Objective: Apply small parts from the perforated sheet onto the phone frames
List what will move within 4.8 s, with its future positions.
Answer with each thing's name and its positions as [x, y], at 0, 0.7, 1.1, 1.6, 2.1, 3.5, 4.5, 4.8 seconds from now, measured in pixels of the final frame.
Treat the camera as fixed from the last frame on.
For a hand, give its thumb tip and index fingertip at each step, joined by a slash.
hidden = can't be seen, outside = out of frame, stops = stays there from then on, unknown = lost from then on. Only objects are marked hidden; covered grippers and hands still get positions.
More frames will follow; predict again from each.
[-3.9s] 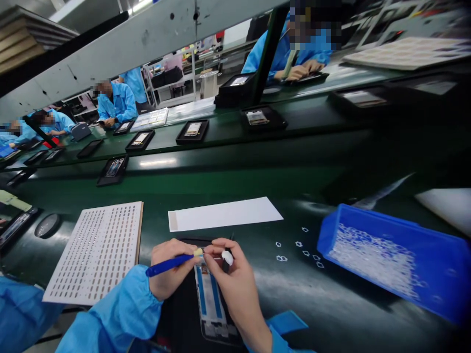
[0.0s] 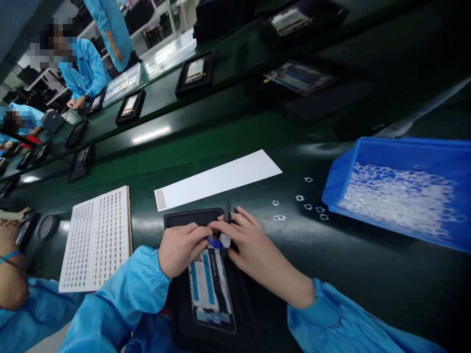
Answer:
blue pen-shaped pick tool: [213, 241] [214, 264] [207, 281] [173, 226] [179, 228] [205, 220] [210, 227] [215, 228]
black tweezers with white pad: [226, 237] [227, 238] [232, 236] [204, 196] [177, 181] [237, 231] [238, 232] [239, 235]
left hand: [208, 237]/[210, 237] [193, 245]/[205, 235] [193, 247]/[204, 240] [158, 216]/[168, 205] [163, 221]/[173, 209] [203, 228]/[200, 231] [204, 233]/[202, 231] [204, 233]/[203, 231]
right hand: [233, 239]/[208, 230] [232, 238]/[208, 229] [228, 230]/[211, 225] [185, 194]/[192, 197] [164, 184]/[171, 185] [212, 226]/[220, 240] [215, 227]/[224, 243] [218, 230]/[226, 244]

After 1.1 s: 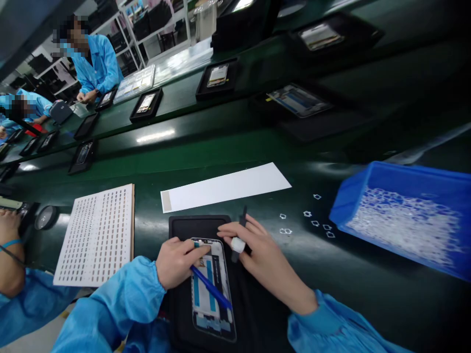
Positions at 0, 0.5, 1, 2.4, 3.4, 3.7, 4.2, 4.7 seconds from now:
blue pen-shaped pick tool: [210, 286] [176, 228] [182, 231] [211, 225] [215, 233] [219, 234] [217, 233] [166, 253]
black tweezers with white pad: [238, 243] [216, 201] [185, 183] [244, 239] [246, 241] [246, 244] [242, 248] [271, 244]
left hand: [196, 251]/[208, 245] [162, 216]/[172, 207] [166, 223]/[177, 211] [208, 233]/[204, 235] [208, 238]/[206, 236] [208, 238]/[207, 236] [207, 238]/[206, 235] [166, 250]/[172, 238]
right hand: [235, 238]/[218, 230] [197, 197]/[201, 201] [172, 185]/[178, 187] [220, 232]/[226, 246] [223, 233]/[229, 249] [225, 236]/[232, 251] [219, 239]/[226, 248] [250, 231]/[244, 233]

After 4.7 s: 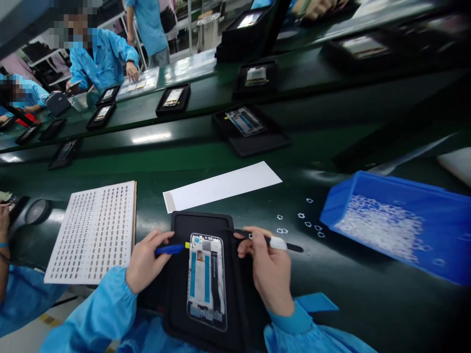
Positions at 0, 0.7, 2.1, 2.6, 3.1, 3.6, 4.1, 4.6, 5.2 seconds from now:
blue pen-shaped pick tool: [169, 250] [131, 194] hidden [153, 213] [163, 295] [80, 229] [107, 194] [127, 207] [166, 229]
black tweezers with white pad: [274, 242] [466, 255] [371, 218] [420, 235] [355, 249] [249, 233] [232, 226] [230, 233] [222, 233]
black tray with phone frame: [205, 280] [172, 185] [137, 148] stops
black tray with phone frame: [249, 128] [249, 128] hidden [237, 224] [203, 278] [200, 269] stops
left hand: [170, 247]/[176, 236] [148, 200]/[141, 187] unknown
right hand: [255, 229]/[247, 232] [400, 223]/[430, 231] [380, 222]/[367, 207] [407, 215]/[401, 217] [324, 226]/[325, 222] [232, 227]/[238, 216] [217, 224]/[220, 211] [207, 225]/[214, 218] [203, 236]/[206, 228]

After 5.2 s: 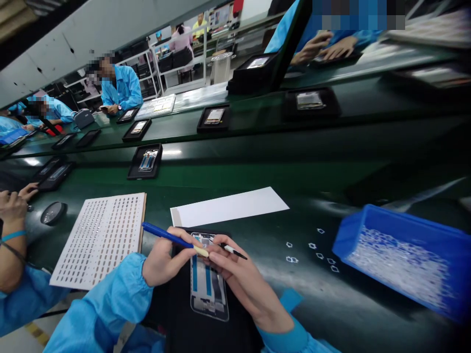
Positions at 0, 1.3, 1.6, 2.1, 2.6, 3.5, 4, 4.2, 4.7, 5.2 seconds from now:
blue pen-shaped pick tool: [175, 239] [179, 230] [166, 231] [175, 236] [178, 236] [193, 251] [202, 265] [199, 259] [213, 297] [217, 310]
black tweezers with white pad: [230, 250] [268, 262] [449, 262] [257, 258] [222, 242] [227, 269] [227, 270] [226, 270] [231, 271] [261, 260]
left hand: [194, 249]/[189, 243] [194, 235]/[184, 232] [185, 238]/[175, 234] [190, 245]/[182, 237] [194, 244]/[189, 237] [207, 257]/[206, 254] [212, 263]/[211, 260] [212, 260]/[209, 259] [197, 272]/[208, 267] [202, 275]/[208, 267]
right hand: [211, 250]/[213, 244] [245, 250]/[256, 247] [436, 264]/[419, 251] [246, 248]/[243, 245] [224, 246]/[214, 233] [231, 274]/[214, 257] [229, 273]/[211, 254] [230, 271]/[213, 257] [230, 264]/[218, 259] [243, 246]/[235, 238]

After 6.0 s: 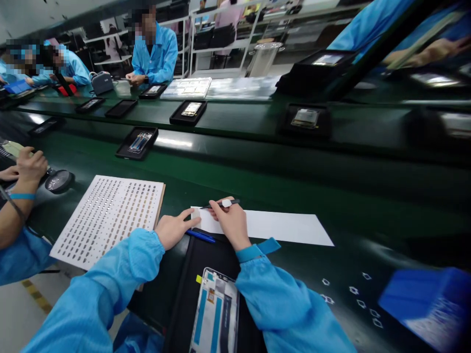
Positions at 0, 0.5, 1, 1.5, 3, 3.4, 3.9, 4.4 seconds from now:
blue pen-shaped pick tool: [201, 236] [201, 236] [199, 233] [234, 265] [237, 268] [240, 273] [239, 271] [237, 268]
black tweezers with white pad: [224, 204] [223, 205] [251, 217] [279, 304] [275, 302] [283, 313] [269, 308] [273, 308]
left hand: [184, 226]/[199, 219] [184, 225]/[199, 219] [179, 224]/[197, 218] [227, 270]/[223, 267] [223, 273]/[222, 271] stops
right hand: [209, 201]/[215, 206] [209, 202]/[214, 206] [232, 207]/[234, 215] [253, 282]/[251, 293] [250, 282]/[246, 293] [256, 289]/[254, 301] [247, 288]/[248, 299] [249, 288]/[250, 299]

